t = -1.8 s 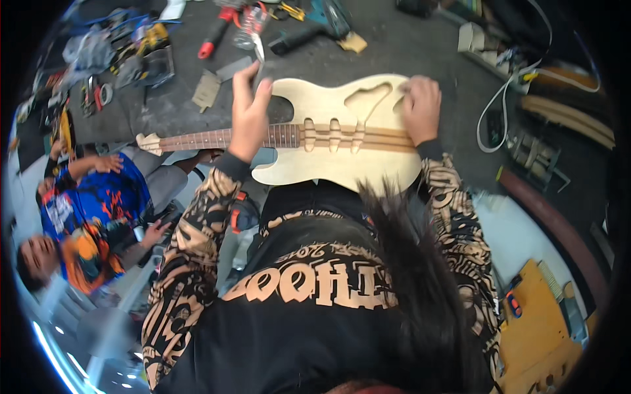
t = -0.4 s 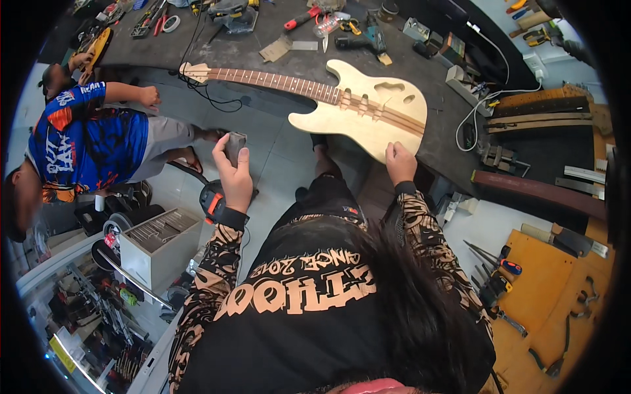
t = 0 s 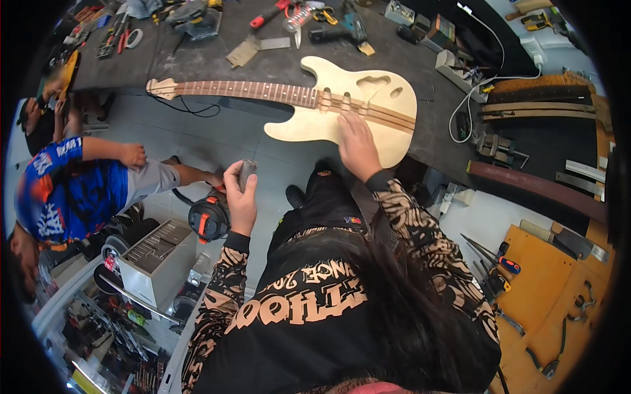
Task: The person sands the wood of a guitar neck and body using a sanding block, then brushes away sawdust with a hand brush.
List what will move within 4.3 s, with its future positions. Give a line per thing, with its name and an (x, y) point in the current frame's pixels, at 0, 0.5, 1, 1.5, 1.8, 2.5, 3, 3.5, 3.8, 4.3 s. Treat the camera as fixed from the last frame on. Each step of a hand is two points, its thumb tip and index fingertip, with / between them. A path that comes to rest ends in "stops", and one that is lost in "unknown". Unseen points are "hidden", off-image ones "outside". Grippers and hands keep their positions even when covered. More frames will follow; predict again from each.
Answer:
unfinished wooden electric guitar: (340, 104) (340, 118) (342, 113) (339, 120) (340, 124) (342, 128) (341, 123) (359, 119) (349, 117) (367, 110)
dark grey sanding block: (246, 173) (288, 137) (305, 89) (346, 83) (323, 72) (308, 67) (342, 80) (397, 81) (374, 78) (392, 81)
left hand: (252, 176)/(241, 161) (293, 141)/(281, 129) (306, 100)/(306, 81) (340, 86)/(350, 78) (319, 78)/(332, 69) (306, 74)/(311, 61) (338, 83)/(349, 74) (394, 86)/(398, 76) (371, 85)/(379, 75) (391, 86)/(397, 80)
right hand: (342, 142)/(341, 119) (380, 91)/(393, 75) (369, 93)/(365, 78) (399, 91)/(395, 84) (401, 92)/(399, 86) (405, 93)/(402, 87) (403, 91)/(401, 86) (412, 95)/(413, 90) (409, 120)/(413, 116) (414, 124)/(418, 118)

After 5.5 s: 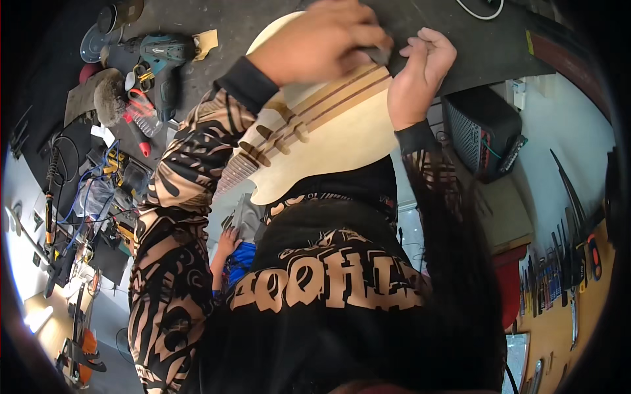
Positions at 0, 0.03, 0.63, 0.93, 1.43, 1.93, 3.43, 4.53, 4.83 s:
dark grey sanding block: (374, 53) (366, 42) (367, 43) (368, 44) (379, 68) (366, 44) hidden hidden (357, 43)
left hand: (356, 50)/(375, 34) (350, 48)/(370, 31) (294, 9)/outside (370, 51)/(379, 33) (381, 76)/(392, 64) (374, 60)/(385, 50) (358, 50)/(373, 37) (331, 21)/(338, 12) (363, 53)/(376, 36)
right hand: (411, 48)/(415, 33) (411, 50)/(415, 34) (408, 91)/(402, 77) (400, 87)/(393, 74) (373, 110)/(402, 106) (367, 106)/(394, 108) (370, 106)/(396, 108) (365, 103)/(393, 105) (374, 106)/(401, 109)

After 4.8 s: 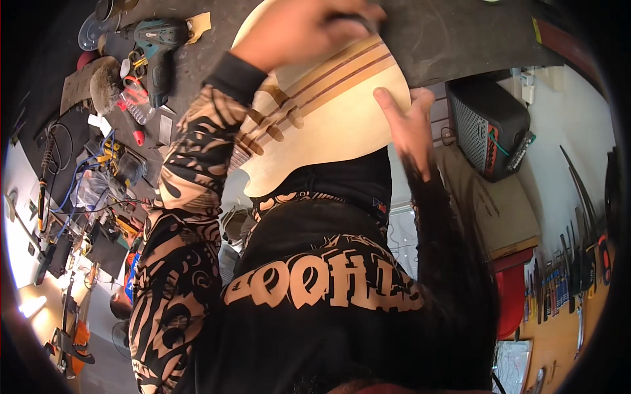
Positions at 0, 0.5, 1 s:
dark grey sanding block: (355, 20) (352, 4) outside
left hand: (361, 30)/(375, 12) (354, 12)/outside (352, 3)/outside

